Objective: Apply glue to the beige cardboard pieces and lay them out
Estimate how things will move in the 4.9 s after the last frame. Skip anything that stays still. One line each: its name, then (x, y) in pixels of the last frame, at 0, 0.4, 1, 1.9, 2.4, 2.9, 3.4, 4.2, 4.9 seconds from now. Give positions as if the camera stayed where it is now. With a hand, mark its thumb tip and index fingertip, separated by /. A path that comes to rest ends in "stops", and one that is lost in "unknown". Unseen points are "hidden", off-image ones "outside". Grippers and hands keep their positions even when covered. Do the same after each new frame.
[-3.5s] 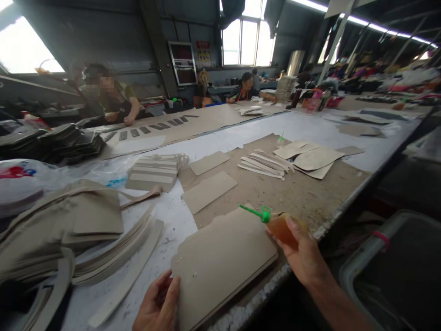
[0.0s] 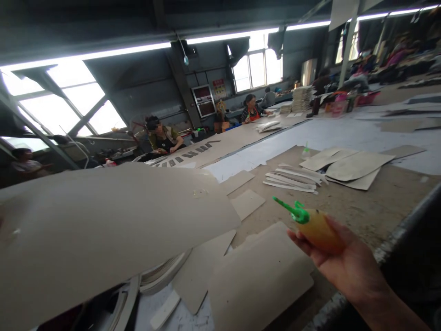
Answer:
glue bottle with green nozzle: (320, 231) (322, 227) (311, 222) (336, 239) (357, 248) (289, 270) (265, 281) (260, 286) (348, 260)
beige cardboard panel: (203, 267) (203, 267) (203, 267) (206, 240) (259, 277) (258, 285) stops
right hand: (321, 217)/(314, 219) (320, 219)/(315, 217) (310, 216)/(308, 215) (336, 228)/(330, 227) (361, 233)/(356, 234) (280, 272)/(287, 246) (260, 287)/(263, 258) (257, 289)/(254, 263) (336, 256)/(347, 239)

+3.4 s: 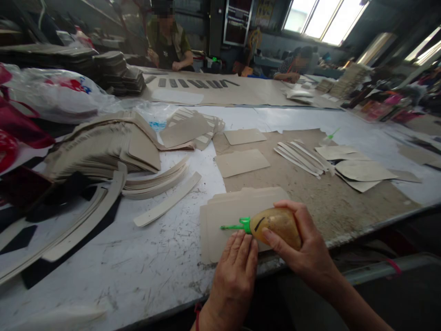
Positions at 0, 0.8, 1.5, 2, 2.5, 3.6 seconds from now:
glue bottle with green nozzle: (274, 227) (272, 230) (362, 237) (355, 233) (349, 233) (264, 217)
left hand: (249, 259)/(257, 243) (248, 259)/(256, 245) (238, 258)/(257, 243) (236, 255)/(259, 243) (236, 253)/(261, 242) (254, 261)/(260, 245)
right hand: (268, 230)/(277, 209) (266, 231)/(273, 210) (357, 231)/(366, 222) (347, 228)/(359, 218) (340, 230)/(350, 217) (256, 216)/(267, 198)

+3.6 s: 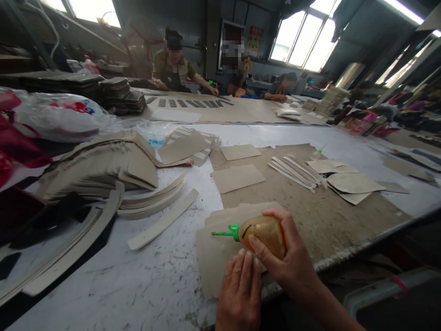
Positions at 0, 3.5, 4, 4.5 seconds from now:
glue bottle with green nozzle: (261, 235) hidden (273, 250) (275, 257)
left hand: (254, 285)/(260, 266) (98, 186)/(97, 180) (226, 305)/(237, 285) (218, 298)/(232, 279)

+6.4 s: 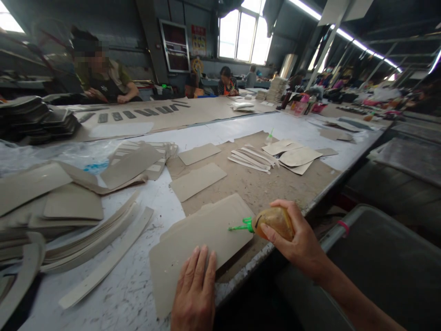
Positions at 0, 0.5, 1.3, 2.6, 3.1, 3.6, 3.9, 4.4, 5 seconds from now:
glue bottle with green nozzle: (272, 223) (266, 226) (206, 245) (252, 221) (300, 221) (313, 221) (331, 220) (385, 231) (349, 203)
beige cardboard panel: (202, 246) (202, 246) (202, 246) (202, 246) (207, 246) (196, 224) (187, 174) (286, 190) (279, 194)
left hand: (202, 279)/(215, 255) (211, 282)/(220, 259) (215, 281)/(219, 259) unknown
right hand: (265, 225)/(272, 208) (258, 228)/(267, 209) (201, 246)/(205, 224) (249, 217)/(254, 204) (301, 214)/(299, 207) (317, 213)/(310, 208) (339, 208)/(329, 208) (392, 221)/(380, 221) (345, 197)/(356, 196)

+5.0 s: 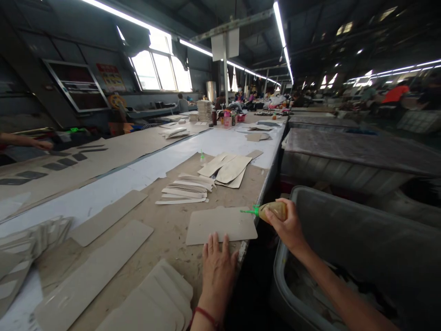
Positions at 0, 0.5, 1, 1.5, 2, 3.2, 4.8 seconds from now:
glue bottle with green nozzle: (273, 212) (253, 206) (265, 204) (262, 209) (263, 229) (184, 308) outside
left hand: (230, 252)/(226, 236) (233, 252)/(227, 237) (232, 251)/(226, 237) (231, 249)/(222, 236) (235, 296)/(226, 270) outside outside
right hand: (267, 209)/(276, 202) (247, 206)/(254, 197) (260, 203)/(266, 195) (258, 204)/(265, 199) (249, 227)/(253, 218) (168, 322)/(188, 275) outside

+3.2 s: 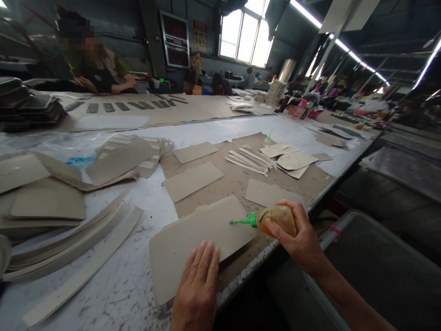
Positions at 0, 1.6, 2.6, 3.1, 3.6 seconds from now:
glue bottle with green nozzle: (276, 221) (236, 234) (227, 239) (222, 232) (201, 236)
left hand: (203, 274)/(219, 250) (207, 282)/(211, 260) (198, 284)/(207, 261) (199, 289)/(209, 266) (197, 295)/(208, 269)
right hand: (268, 221)/(277, 207) (226, 232)/(236, 212) (218, 243)/(228, 218) (212, 236)/(224, 214) (195, 238)/(202, 216)

